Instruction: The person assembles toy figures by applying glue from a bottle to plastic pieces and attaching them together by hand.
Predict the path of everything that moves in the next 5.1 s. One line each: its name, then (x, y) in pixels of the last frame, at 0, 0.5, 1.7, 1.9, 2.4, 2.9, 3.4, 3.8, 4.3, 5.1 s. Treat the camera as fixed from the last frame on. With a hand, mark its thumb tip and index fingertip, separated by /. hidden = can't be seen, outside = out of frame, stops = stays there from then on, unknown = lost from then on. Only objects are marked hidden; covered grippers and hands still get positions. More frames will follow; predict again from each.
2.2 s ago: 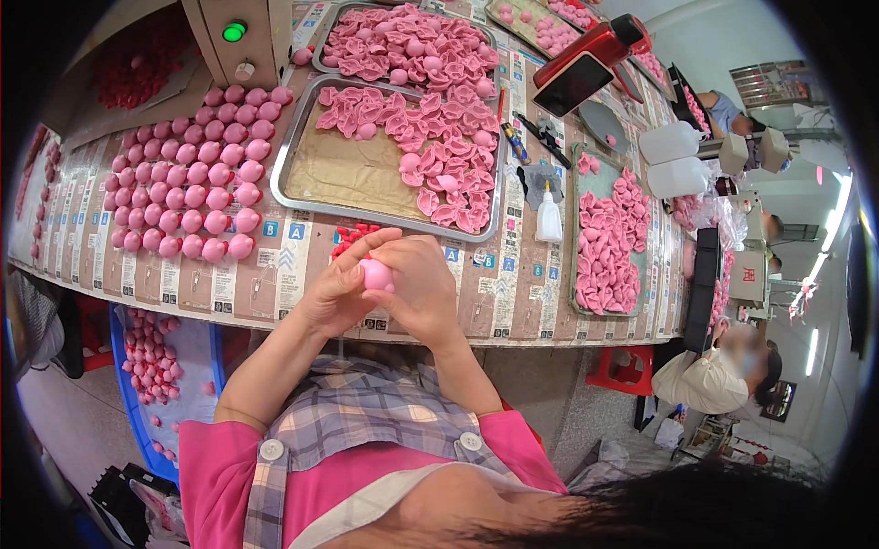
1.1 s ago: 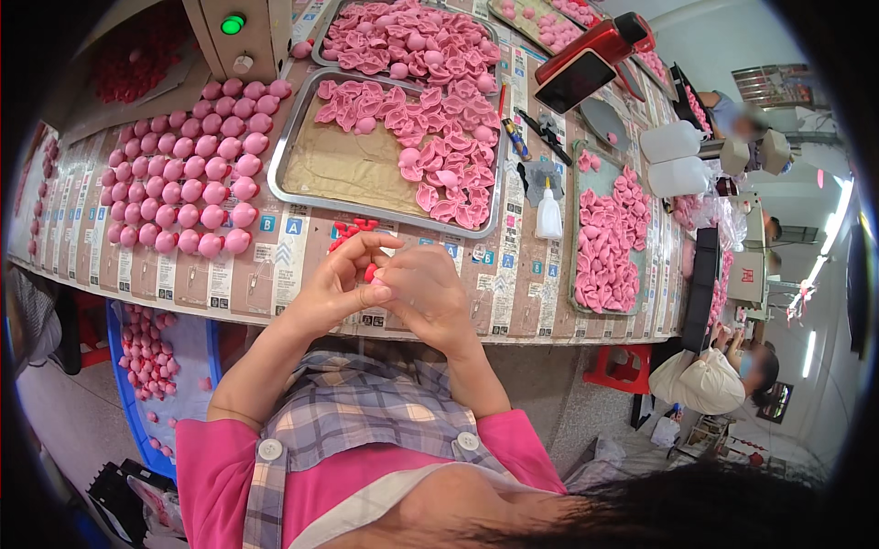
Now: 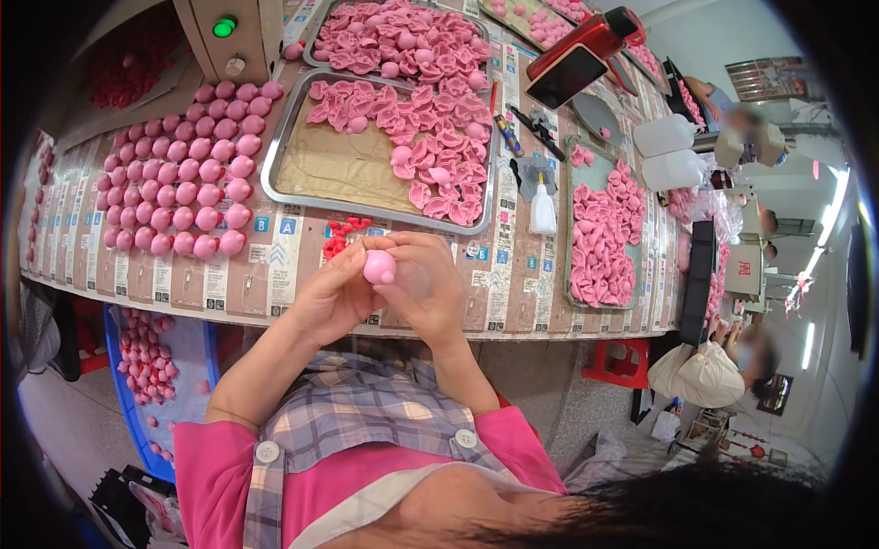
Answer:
pink toy figure with red piece: (379, 268) (380, 279) (381, 282) (379, 284) (386, 280) (387, 269) (89, 234) (102, 219) stops
left hand: (361, 252)/(388, 238) (378, 298)/(388, 259) (381, 295)/(386, 272) (382, 297)/(384, 272) (382, 293)/(389, 261) (380, 285)/(379, 248) (95, 237)/(85, 227) (87, 239)/(72, 225) (348, 203)/(356, 186) (376, 151)/(375, 134)
right hand: (379, 283)/(396, 251) (388, 291)/(395, 257) (375, 291)/(375, 271) (375, 290)/(375, 270) (378, 289)/(381, 262) (386, 272)/(394, 237) (402, 248)/(409, 222) (393, 256)/(396, 246) (369, 300)/(377, 278) (397, 276)/(398, 264)

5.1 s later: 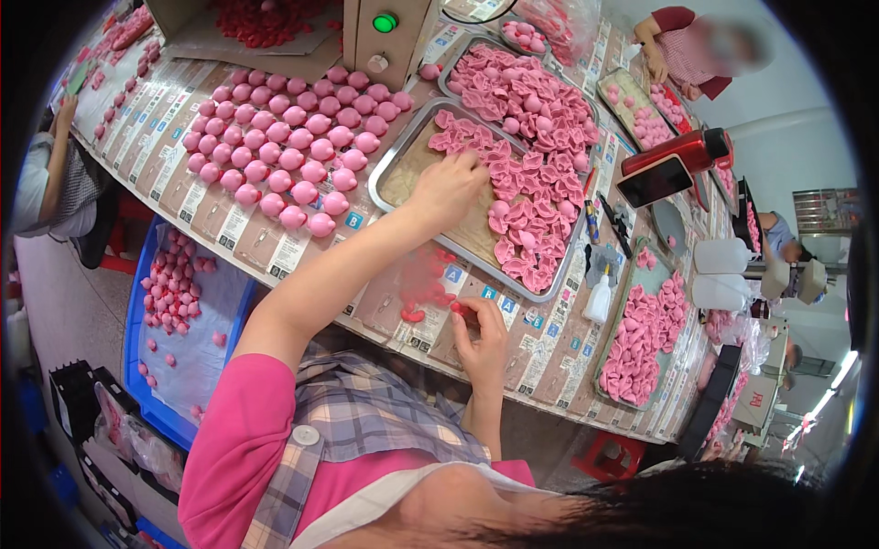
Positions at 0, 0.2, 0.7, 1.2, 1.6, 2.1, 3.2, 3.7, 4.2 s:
pink plastic half shell: (465, 175) (464, 178) (461, 185) (465, 275) (464, 283) (456, 285) (459, 291) (467, 291) (451, 258)
small red plastic piece: (456, 306) (459, 302) (468, 291) (478, 278) (477, 286) (466, 296) (471, 295) (477, 297) (447, 271)
left hand: (475, 194)/(480, 179) (476, 181)/(482, 166) (458, 187)/(469, 166) (459, 270)/(471, 257) (457, 301)/(477, 265) (451, 286)/(461, 273) (454, 300)/(462, 283) (454, 311)/(472, 278) (441, 271)/(456, 243)
right hand: (458, 314)/(463, 304) (458, 310)/(462, 300) (473, 309)/(483, 295) (473, 289)/(485, 273) (477, 295)/(484, 280) (462, 302)/(475, 290) (467, 304)/(469, 291) (468, 300)/(478, 285) (599, 298)/(612, 302)

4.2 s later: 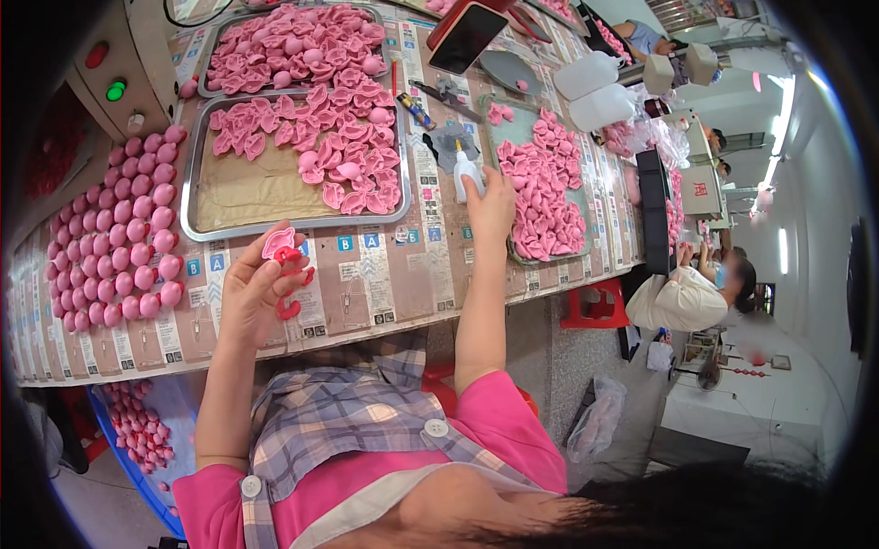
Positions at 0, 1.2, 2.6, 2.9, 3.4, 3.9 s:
pink plastic half shell: (279, 243) (309, 271) (307, 271) (305, 271) (301, 269) (298, 268)
small red plastic piece: (287, 255) (305, 285) (304, 285) (301, 286) stops
white glue bottle: (467, 177) (348, 281) (354, 271) (361, 269) (375, 268) (370, 277)
left hand: (277, 261)/(282, 223) (322, 293)/(311, 258) stops
right hand: (469, 176)/(487, 172) (343, 310)/(379, 249) (339, 288)/(382, 238) (340, 285)/(384, 237) (363, 283)/(406, 235) (355, 290)/(392, 249)

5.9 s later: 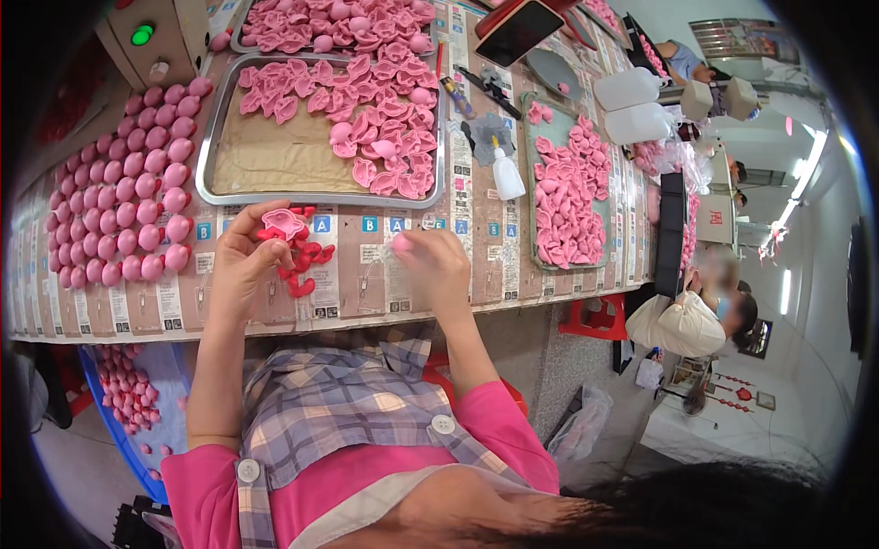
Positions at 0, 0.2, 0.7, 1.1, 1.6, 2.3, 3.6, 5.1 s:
pink plastic half shell: (283, 222) (286, 228) (331, 247) (335, 258) (330, 269) hidden hidden hidden
small red plastic piece: (272, 236) (274, 241) (319, 259) (324, 265) (312, 268) hidden (307, 277) (306, 276)
pink plastic domed half shell: (402, 246) (403, 251) (386, 254) (342, 253) (337, 266) (317, 270) (326, 291) (324, 292)
left hand: (286, 238)/(283, 202) (290, 246)/(288, 210) (329, 273)/(327, 225) (338, 277)/(340, 232) (329, 276)/(333, 226) (295, 263)/(338, 220) (311, 290)/(343, 233) (307, 292)/(346, 236)
right hand: (398, 252)/(402, 236) (417, 257)/(425, 236) (380, 268)/(389, 240) (343, 271)/(350, 236) (337, 285)/(349, 223) (307, 295)/(317, 253) (327, 310)/(319, 280) (324, 312)/(319, 279)

